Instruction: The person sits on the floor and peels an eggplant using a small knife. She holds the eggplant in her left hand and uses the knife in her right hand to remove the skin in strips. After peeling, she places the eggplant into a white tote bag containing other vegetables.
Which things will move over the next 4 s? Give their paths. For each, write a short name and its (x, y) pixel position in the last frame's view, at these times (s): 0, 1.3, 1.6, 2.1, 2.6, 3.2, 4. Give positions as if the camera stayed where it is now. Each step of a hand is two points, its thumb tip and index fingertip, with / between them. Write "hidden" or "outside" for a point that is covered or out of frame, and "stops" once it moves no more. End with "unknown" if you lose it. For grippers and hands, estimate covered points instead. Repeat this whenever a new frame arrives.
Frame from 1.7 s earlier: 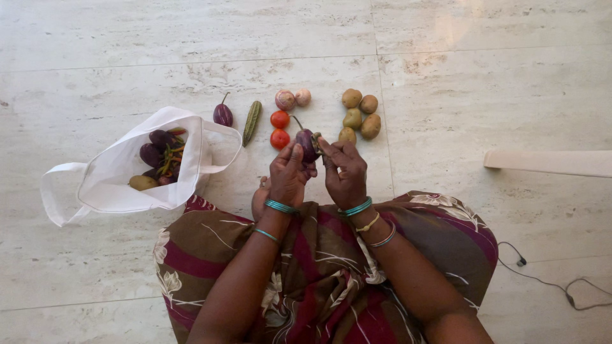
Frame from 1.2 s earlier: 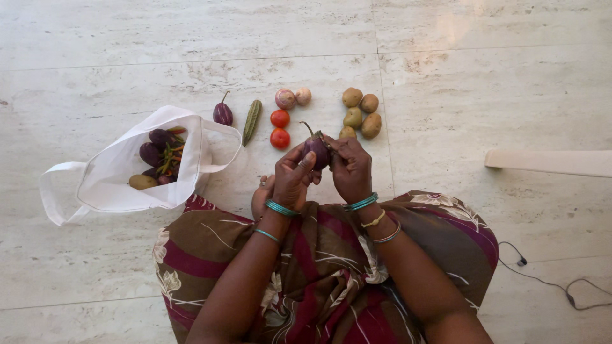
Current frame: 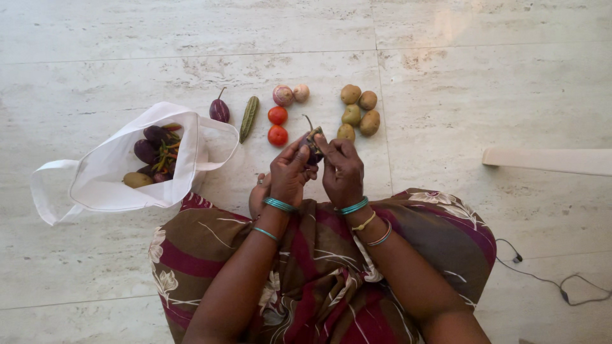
small purple eggplant with stem: (311, 147) (303, 145) (323, 155) (303, 146) (308, 148) (319, 151) (300, 146)
small folded checked cloth: (315, 141) (305, 153) (323, 140) (304, 153) (319, 148) (327, 142) (309, 147)
left hand: (305, 147)/(311, 136) (287, 144)/(306, 144) (309, 152)/(323, 149) (289, 143)/(302, 143) (295, 148)/(307, 146) (304, 149)/(318, 147) (297, 146)/(298, 139)
right hand: (327, 155)/(318, 133) (318, 172)/(301, 150) (338, 155)/(326, 131) (320, 170)/(302, 148) (328, 161)/(319, 133) (335, 152)/(325, 131) (319, 166)/(308, 141)

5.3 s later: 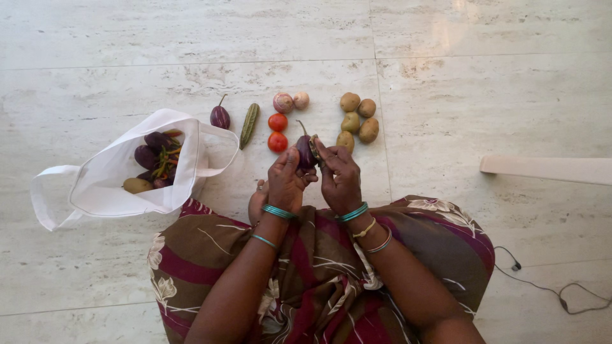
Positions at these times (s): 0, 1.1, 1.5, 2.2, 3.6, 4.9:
small folded checked cloth: (316, 149) (315, 149) (306, 150) (310, 150) (322, 150) (302, 155)
right hand: (324, 163)/(316, 138) (324, 163)/(315, 138) (319, 169)/(308, 144) (321, 168)/(311, 140) (331, 163)/(322, 137) (315, 174)/(304, 150)

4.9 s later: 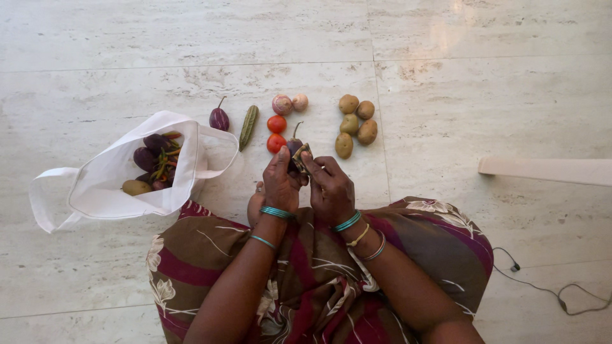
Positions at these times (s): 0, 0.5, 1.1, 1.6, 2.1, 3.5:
small purple eggplant with stem: (295, 155) (297, 153) (309, 156) (299, 154) stops
small folded checked cloth: (301, 157) (306, 154) (321, 151) (309, 154) (301, 158) (308, 154)
left hand: (283, 147)/(299, 146) (283, 148)/(298, 144) (295, 151)/(310, 151) (289, 148)/(305, 151) (282, 148)/(298, 147) (279, 148)/(299, 147)
right hand: (314, 176)/(303, 152) (316, 172)/(309, 147) (328, 162)/(320, 138) (321, 170)/(312, 145) (313, 176)/(302, 152) (320, 171)/(311, 145)

